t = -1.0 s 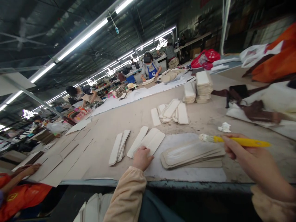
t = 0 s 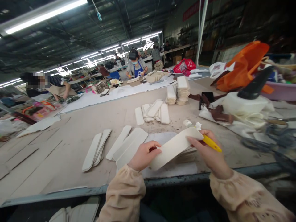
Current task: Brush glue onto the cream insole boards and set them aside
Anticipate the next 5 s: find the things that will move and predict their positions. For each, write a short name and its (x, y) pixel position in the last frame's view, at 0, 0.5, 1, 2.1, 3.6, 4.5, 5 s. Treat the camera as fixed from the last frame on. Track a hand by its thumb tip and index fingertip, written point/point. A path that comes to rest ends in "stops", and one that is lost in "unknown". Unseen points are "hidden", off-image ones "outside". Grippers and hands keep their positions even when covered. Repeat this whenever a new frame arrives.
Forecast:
yellow-handled glue brush: (207, 139) (196, 135) (195, 136) (194, 137) (202, 130) (210, 126) (207, 128)
cream insole pad: (176, 147) (171, 143) (171, 145) (167, 149) (170, 146) (193, 164) (193, 161)
beige insole board: hidden hidden hidden hidden (171, 149) (193, 164) (193, 161)
left hand: (160, 151)/(161, 149) (151, 150)/(148, 146) (152, 153)/(148, 149) (151, 152)/(151, 150) (155, 153)/(152, 150) (194, 191)/(195, 181) (195, 187)/(196, 182)
right hand: (189, 136)/(198, 135) (185, 137)/(193, 134) (184, 138)/(191, 135) (187, 139)/(190, 136) (189, 132)/(198, 129) (197, 125)/(207, 126) (194, 129)/(205, 127)

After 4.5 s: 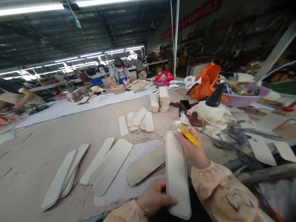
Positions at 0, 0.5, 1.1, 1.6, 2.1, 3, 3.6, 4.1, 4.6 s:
yellow-handled glue brush: (188, 134) (185, 135) (188, 135) (186, 137) (182, 139) (191, 136) (193, 134) (188, 134) (161, 154)
cream insole pad: (177, 174) (178, 169) (179, 171) (178, 168) (172, 168) (174, 174) (138, 139) (141, 119) (141, 119)
beige insole board: (177, 174) (177, 170) (178, 172) (177, 169) (172, 169) (173, 176) (141, 139) (143, 119) hidden
left hand: (180, 205)/(180, 192) (180, 201)/(181, 193) (182, 201)/(184, 197) (177, 186)/(183, 191) (176, 186)/(179, 187) (175, 198)/(175, 182) (143, 136)/(143, 128) (140, 138)/(137, 133) (143, 187)/(136, 164)
right hand: (177, 134)/(185, 133) (175, 138)/(184, 134) (175, 137)/(185, 135) (175, 137)/(184, 135) (170, 145)/(179, 138) (179, 136)/(188, 133) (184, 132)/(189, 133) (183, 131)/(180, 133) (158, 149)/(158, 155)

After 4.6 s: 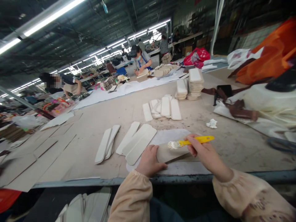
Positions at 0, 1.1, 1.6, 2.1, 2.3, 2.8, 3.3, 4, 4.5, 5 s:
yellow-handled glue brush: (191, 142) (208, 133) (175, 148) (202, 137) (212, 135) (179, 166) (182, 155) (177, 153) (180, 152) (173, 149)
right hand: (188, 136)/(185, 142) (205, 130)/(206, 136) (173, 143)/(175, 154) (199, 133)/(206, 146) (208, 131)/(209, 134) (174, 162)/(175, 165) (181, 155)/(179, 155) (174, 149)/(177, 161) (177, 149)/(183, 163) (169, 145)/(170, 151)

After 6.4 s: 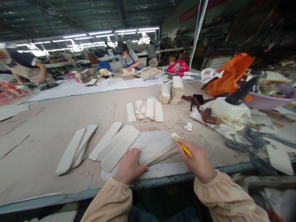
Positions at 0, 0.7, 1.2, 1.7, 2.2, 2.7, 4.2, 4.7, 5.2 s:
yellow-handled glue brush: (182, 146) (185, 146) (190, 142) (194, 139) (192, 138) (187, 138) (186, 141) (188, 140) (196, 136)
cream insole pad: hidden (121, 146) (124, 141) (131, 130) (164, 145) (161, 143) (159, 149) stops
left hand: (146, 168)/(141, 152) (141, 163)/(135, 146) (122, 155)/(120, 155) (118, 143)/(121, 143) (147, 151)/(148, 143) (143, 150)/(141, 142) (142, 150)/(143, 146) (146, 153)/(145, 149) (149, 154)/(144, 154)
right hand: (177, 146)/(175, 142) (181, 144)/(179, 143) (186, 141)/(183, 140) (189, 138)/(187, 134) (178, 136)/(189, 134) (175, 138)/(184, 136) (179, 141)/(182, 139) (180, 140)/(184, 137) (185, 138)/(192, 134)

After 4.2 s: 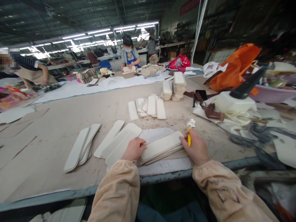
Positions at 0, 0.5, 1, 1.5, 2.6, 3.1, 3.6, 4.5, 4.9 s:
yellow-handled glue brush: (189, 137) (191, 137) (199, 132) (202, 130) (211, 131) (211, 132) (209, 131) (214, 131) (214, 130)
cream insole pad: (162, 146) (162, 146) (162, 146) (171, 145) (189, 161) stops
beige insole board: hidden hidden (163, 149) (171, 146) (188, 161) stops
left hand: (145, 147)/(146, 144) (149, 150)/(148, 146) (152, 151)/(147, 151) (162, 155)/(153, 156) (192, 177)/(194, 181) (196, 185)/(193, 184) (197, 184)/(193, 182) (194, 177)/(193, 179) (197, 183)/(196, 180)
right hand: (182, 137)/(185, 135) (183, 137)/(187, 133) (188, 134)/(195, 130) (191, 130)/(199, 129) (197, 128)/(209, 130) (196, 129)/(208, 130) (196, 129)/(207, 130) (199, 129)/(211, 129) (200, 129)/(212, 128)

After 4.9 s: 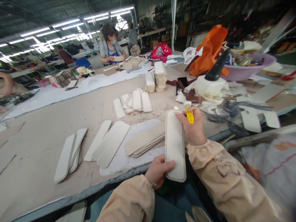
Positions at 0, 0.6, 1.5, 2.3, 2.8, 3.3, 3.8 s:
yellow-handled glue brush: (189, 113) (169, 122) (178, 115) (178, 116) (176, 123) (173, 124) (180, 117)
cream insole pad: (175, 146) (157, 145) (155, 148) (115, 106) stops
beige insole board: (175, 146) (157, 145) (155, 149) (116, 107) stops
left hand: (178, 162)/(180, 160) (152, 158)/(151, 156) (144, 157)/(146, 157) (117, 107)/(116, 108) (131, 156)/(128, 138) (136, 156)/(131, 138) (135, 153)/(134, 137)
right hand: (178, 115)/(188, 112) (162, 123)/(165, 120) (170, 117)/(173, 113) (171, 116)/(171, 114) (171, 125)/(171, 121) (166, 126)/(168, 123) (180, 111)/(176, 116)

